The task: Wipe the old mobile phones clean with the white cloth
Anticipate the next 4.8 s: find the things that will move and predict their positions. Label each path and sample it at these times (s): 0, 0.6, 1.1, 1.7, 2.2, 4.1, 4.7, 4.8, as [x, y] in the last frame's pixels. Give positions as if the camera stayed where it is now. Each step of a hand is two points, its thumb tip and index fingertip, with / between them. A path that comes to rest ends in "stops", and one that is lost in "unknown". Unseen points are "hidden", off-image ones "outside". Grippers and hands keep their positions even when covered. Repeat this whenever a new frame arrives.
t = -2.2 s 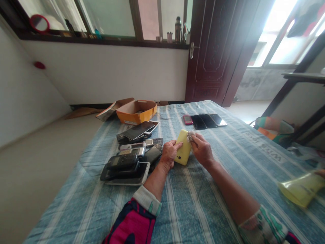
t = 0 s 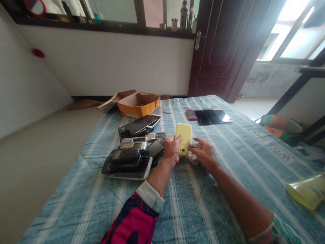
yellow smartphone: [183, 139] [184, 139] [183, 139] [183, 139] [186, 139] hidden [190, 155] [191, 157]
white cloth: [192, 150] [194, 151] [194, 151] [190, 150] [192, 151] [193, 150] [199, 158] [202, 159]
right hand: [187, 148]/[190, 140] [188, 148]/[192, 138] [190, 150]/[191, 140] [186, 152]/[191, 138] [189, 151]/[192, 141] [198, 159]/[190, 155] [205, 166]/[196, 164] [208, 167]/[198, 162]

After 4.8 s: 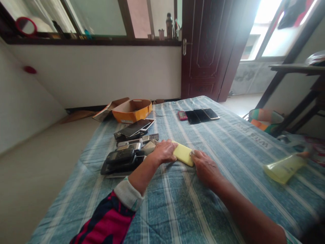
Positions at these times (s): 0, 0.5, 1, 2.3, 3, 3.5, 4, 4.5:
yellow smartphone: [182, 153] [185, 156] [185, 157] [183, 156] [183, 145] [184, 145] stops
white cloth: [192, 154] [191, 160] [195, 156] [189, 152] [182, 148] [177, 146] [172, 145] hidden
left hand: [175, 159]/[177, 150] [179, 164]/[177, 151] [181, 165]/[178, 152] [183, 164]/[176, 155] [179, 154]/[176, 140] [174, 154]/[172, 136] stops
right hand: [197, 160]/[189, 158] [195, 167]/[187, 163] [199, 163]/[192, 157] [196, 159]/[187, 154] [192, 141]/[188, 139] [183, 149]/[176, 148] [173, 150]/[170, 152] [174, 147]/[173, 145]

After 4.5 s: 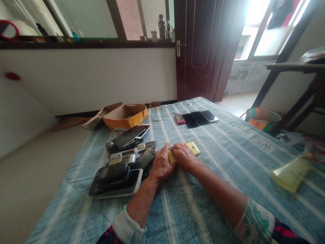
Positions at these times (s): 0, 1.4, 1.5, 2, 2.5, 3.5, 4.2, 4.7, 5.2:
left hand: [174, 162]/[169, 144] [176, 164]/[170, 144] [176, 164]/[169, 143] [177, 164]/[167, 144] [175, 165]/[167, 148] [175, 171]/[176, 166] [176, 170]/[177, 162] stops
right hand: [173, 155]/[172, 153] [179, 157]/[173, 157] [174, 158]/[171, 159] stops

